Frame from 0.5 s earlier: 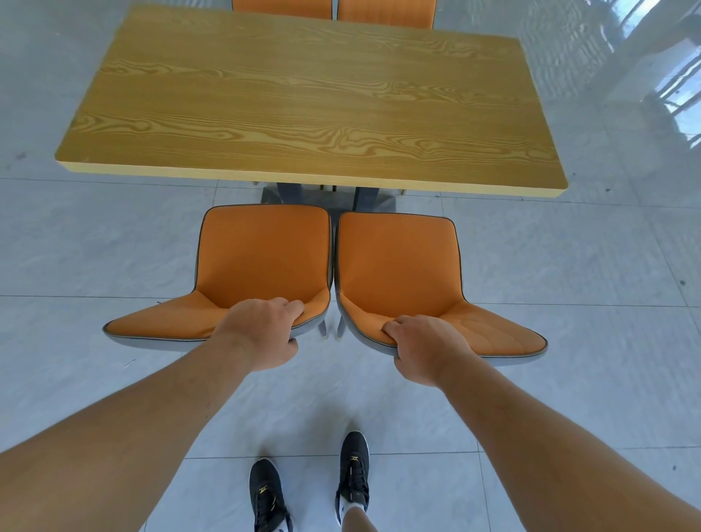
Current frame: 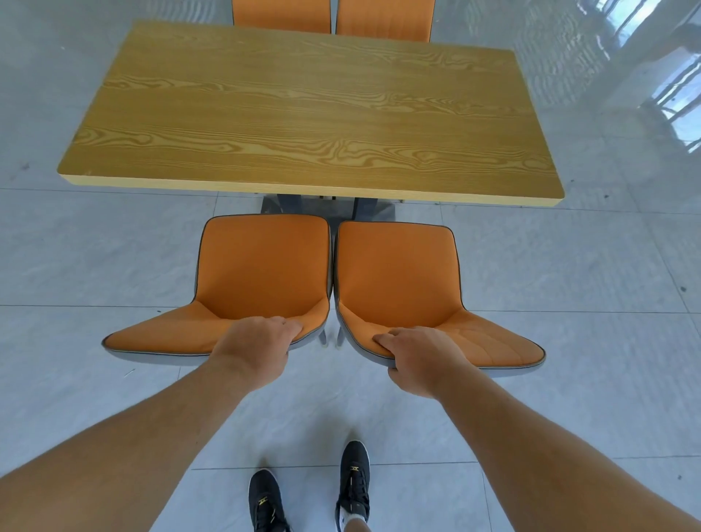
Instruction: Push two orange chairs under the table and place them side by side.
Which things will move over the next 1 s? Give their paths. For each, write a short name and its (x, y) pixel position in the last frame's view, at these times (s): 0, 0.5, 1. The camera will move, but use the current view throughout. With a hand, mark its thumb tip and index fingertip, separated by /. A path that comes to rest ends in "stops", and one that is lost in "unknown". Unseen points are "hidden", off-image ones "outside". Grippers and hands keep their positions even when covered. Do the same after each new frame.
left hand: (287, 340)/(297, 324) (279, 344)/(287, 336) (287, 344)/(290, 331)

